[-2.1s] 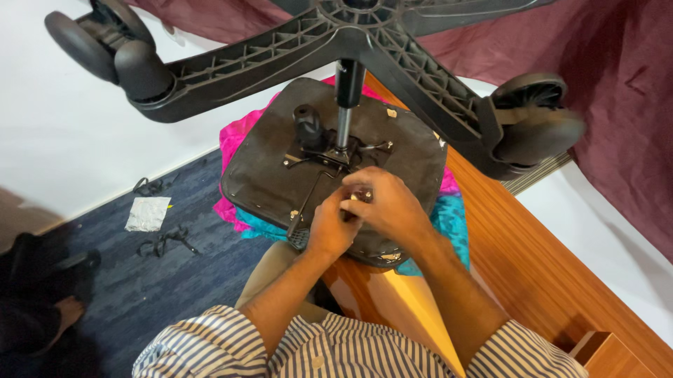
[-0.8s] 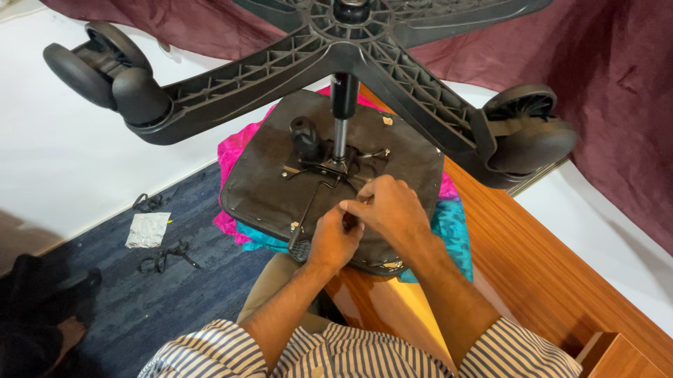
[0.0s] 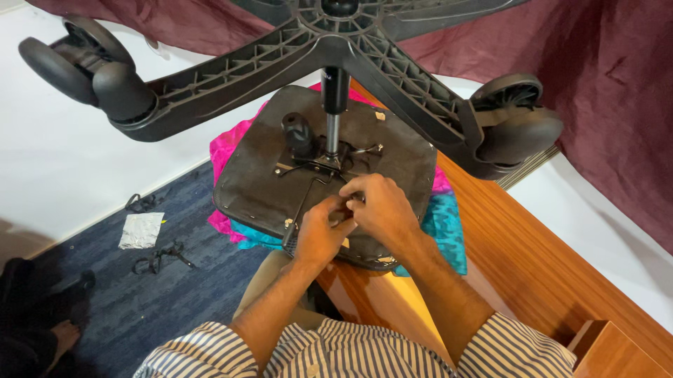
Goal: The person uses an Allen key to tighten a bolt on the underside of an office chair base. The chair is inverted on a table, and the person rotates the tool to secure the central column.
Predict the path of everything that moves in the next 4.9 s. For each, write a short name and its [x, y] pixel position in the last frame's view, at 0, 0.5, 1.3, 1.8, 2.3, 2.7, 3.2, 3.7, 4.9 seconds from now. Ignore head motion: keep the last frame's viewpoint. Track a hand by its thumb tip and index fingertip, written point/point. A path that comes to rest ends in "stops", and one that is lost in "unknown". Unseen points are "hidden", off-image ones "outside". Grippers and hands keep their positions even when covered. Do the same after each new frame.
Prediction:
left hand: [357, 218]/[352, 202] [354, 224]/[349, 203] [355, 221]/[341, 218] [355, 223]/[341, 213] [354, 218]/[346, 205] [353, 219]/[341, 210] [354, 218]/[346, 203] [356, 221]/[351, 208] [357, 224]/[350, 214]
right hand: [349, 203]/[345, 191] [345, 204]/[346, 190] [333, 210]/[358, 210] [341, 212]/[357, 205] [334, 218]/[342, 196] [338, 204]/[345, 198] [340, 212]/[345, 188] [338, 215]/[330, 196] [335, 203]/[355, 204]

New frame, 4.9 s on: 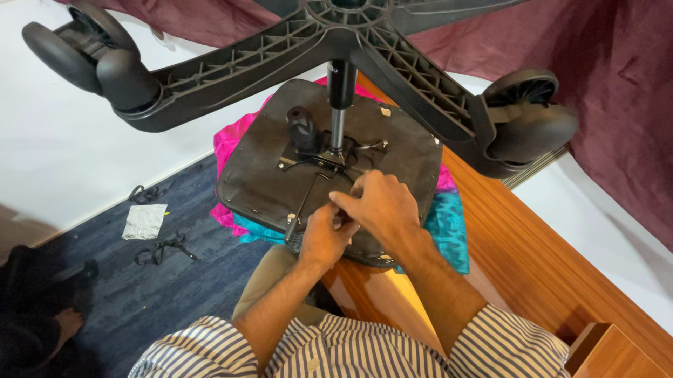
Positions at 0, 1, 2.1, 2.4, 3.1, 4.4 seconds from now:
small dark metal Allen key tool: [343, 213] [342, 205] [338, 203] [339, 203] [346, 204] [341, 200]
left hand: [359, 220]/[352, 211] [356, 213]/[348, 199] [351, 217]/[343, 200] [350, 220]/[338, 210] [362, 215]/[351, 198] [353, 209]/[344, 201]
right hand: [337, 199]/[357, 200] [351, 207]/[336, 193] [341, 203]/[335, 189] [336, 205]/[340, 194] [347, 202]/[346, 194] [333, 202]/[349, 196]

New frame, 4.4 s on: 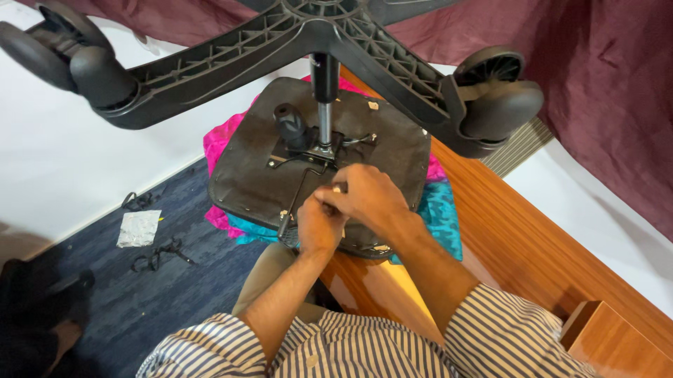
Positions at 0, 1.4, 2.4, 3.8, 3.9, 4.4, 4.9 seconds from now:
right hand: [326, 197]/[342, 191] [335, 197]/[350, 191] [336, 203]/[343, 190] [330, 196]/[325, 178] [326, 197]/[326, 184] [325, 199]/[331, 185] [328, 194]/[333, 173]

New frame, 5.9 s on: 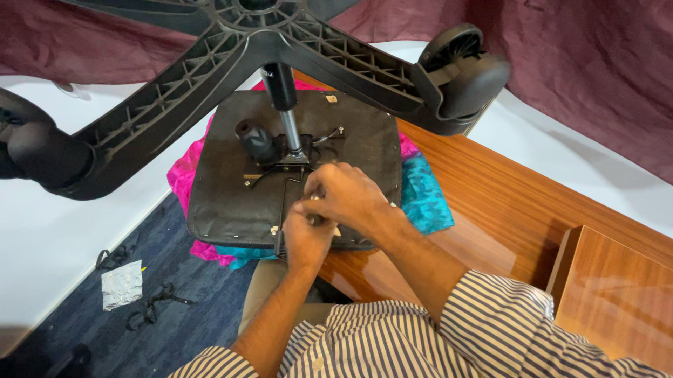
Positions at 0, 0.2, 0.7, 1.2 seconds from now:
right hand: [307, 210]/[316, 197] [305, 209]/[299, 192] [307, 211]/[303, 196] [309, 208]/[320, 193]

